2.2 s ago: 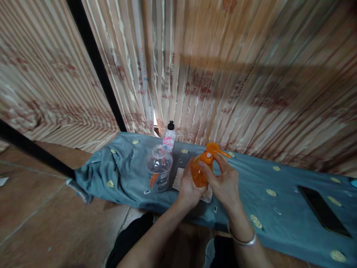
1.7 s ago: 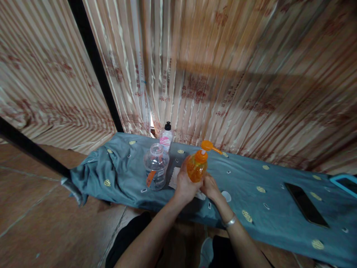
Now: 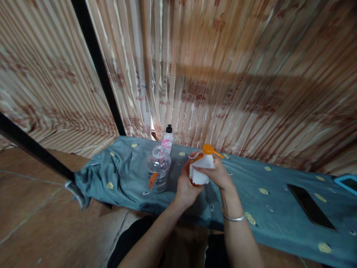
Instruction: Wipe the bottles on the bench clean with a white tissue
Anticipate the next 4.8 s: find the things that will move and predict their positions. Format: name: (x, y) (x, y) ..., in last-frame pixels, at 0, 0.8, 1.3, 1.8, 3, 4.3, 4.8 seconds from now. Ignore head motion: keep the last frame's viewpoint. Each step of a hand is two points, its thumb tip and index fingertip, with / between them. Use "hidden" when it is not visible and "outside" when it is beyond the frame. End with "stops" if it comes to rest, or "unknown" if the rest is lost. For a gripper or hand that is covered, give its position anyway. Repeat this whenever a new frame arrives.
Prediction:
white tissue: (201, 170) (199, 169) (206, 165) (203, 172) (212, 166) (205, 183) (213, 166)
left hand: (203, 184)/(195, 161) (205, 182)/(196, 160) (201, 181)/(193, 158) (199, 180)/(189, 157) (201, 182)/(187, 156) (202, 178)/(188, 161) (200, 182)/(191, 161)
right hand: (192, 167)/(193, 157) (198, 165)/(198, 158) (202, 161)/(202, 160) (198, 166)/(195, 164) (208, 169)/(202, 162) (206, 181)/(198, 180) (210, 176)/(203, 166)

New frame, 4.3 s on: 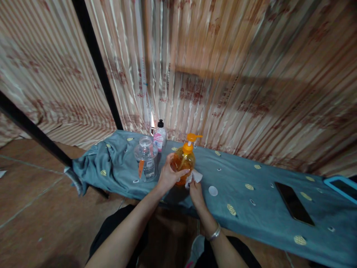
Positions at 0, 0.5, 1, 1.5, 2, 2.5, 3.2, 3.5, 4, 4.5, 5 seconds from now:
orange pump bottle: (184, 162) (186, 161) (185, 162) (184, 161) (183, 158) (182, 162) (182, 158) (181, 156) (177, 154) (174, 152) (173, 150)
white tissue: (194, 177) (200, 161) (201, 164) (195, 173) (193, 164) (193, 171) (188, 176) (190, 174) (186, 182) (184, 184) (178, 184)
left hand: (187, 170)/(176, 154) (185, 174)/(180, 154) (182, 172)/(180, 157) (185, 172)/(179, 156) (182, 172)/(178, 155) (180, 174)/(176, 159) (186, 171)/(179, 157) (186, 167)/(180, 157) (184, 162)/(176, 154) (180, 162)/(173, 152) (180, 159)/(173, 150)
right hand: (191, 173)/(186, 173) (194, 167)/(191, 160) (194, 169)/(191, 164) (192, 171)/(187, 171) (189, 170)/(186, 164) (190, 171)/(186, 167) (185, 178)/(180, 176) (187, 176)/(183, 174) (185, 180)/(183, 177) (193, 175)/(191, 175) (177, 189)/(180, 183)

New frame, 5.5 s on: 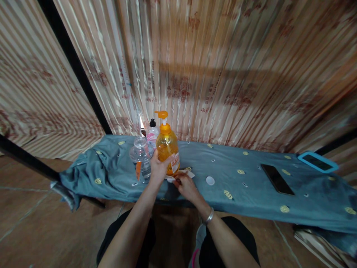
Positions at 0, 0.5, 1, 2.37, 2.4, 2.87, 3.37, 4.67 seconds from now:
orange pump bottle: (167, 147) (177, 156) (182, 156) (213, 141) stops
white tissue: (182, 176) (183, 182) (183, 182) (183, 182) (183, 182) (183, 182) (183, 182) (174, 174)
left hand: (175, 155)/(167, 148) (184, 163)/(177, 156) (187, 166)/(181, 156) (185, 171)/(180, 158) (184, 172)/(180, 158) (179, 177)/(177, 163) (177, 180)/(177, 168) (170, 184)/(175, 180)
right hand: (175, 181)/(173, 180) (187, 174)/(191, 163) (174, 176)/(183, 157) (202, 150)/(215, 147) (201, 150)/(215, 147) (202, 151)/(217, 148) (204, 157)/(219, 156) (185, 179)/(183, 178)

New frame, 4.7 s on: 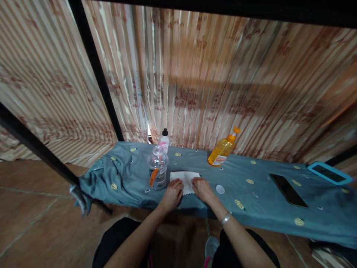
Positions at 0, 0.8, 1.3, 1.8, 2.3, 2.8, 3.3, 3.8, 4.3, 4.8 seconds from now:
small bottle with pink label: (164, 144) (164, 144) (164, 144) (173, 145) (188, 168) (185, 171) (187, 171) (186, 174) stops
black bottle cap: (165, 132) (165, 132) (165, 132) (179, 129) (194, 150) (190, 151) (195, 149) stops
left hand: (180, 191)/(185, 187) (185, 195)/(186, 188) (184, 194)/(189, 184) (186, 185)/(187, 195) (184, 185)/(184, 172) (188, 181)/(179, 165) (189, 182)/(181, 167) stops
right hand: (195, 186)/(192, 185) (192, 184)/(191, 184) (173, 158)/(181, 145) (169, 146)/(174, 144) (185, 170)/(188, 167) (186, 164)/(189, 154) (190, 156)/(193, 153) (192, 157)/(189, 152) (193, 157)/(192, 151) (192, 158)/(195, 152)

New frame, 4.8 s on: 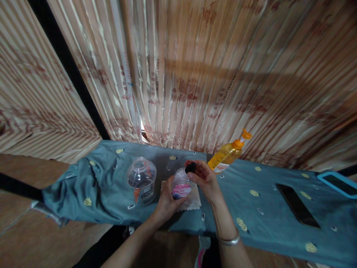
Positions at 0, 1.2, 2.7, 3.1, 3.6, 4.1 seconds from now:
black bottle cap: (191, 168) (194, 169) (205, 165) (207, 174) (218, 188) (218, 188)
right hand: (187, 175)/(192, 165) (192, 174)/(193, 165) (204, 169)/(202, 163) (205, 179)/(204, 174) (217, 192)/(215, 188) (216, 192)/(217, 184)

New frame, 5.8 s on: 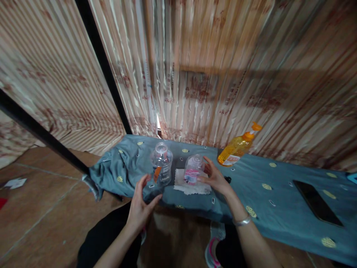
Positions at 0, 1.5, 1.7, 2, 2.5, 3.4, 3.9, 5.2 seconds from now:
small bottle with pink label: hidden hidden (197, 167) (197, 167) (195, 164) (193, 162) stops
large clear plastic bottle: (162, 164) (211, 163) (217, 168) (235, 171) (242, 179) (240, 187) (235, 192) (240, 202)
left hand: (160, 192)/(150, 175) (243, 190)/(222, 166) unknown

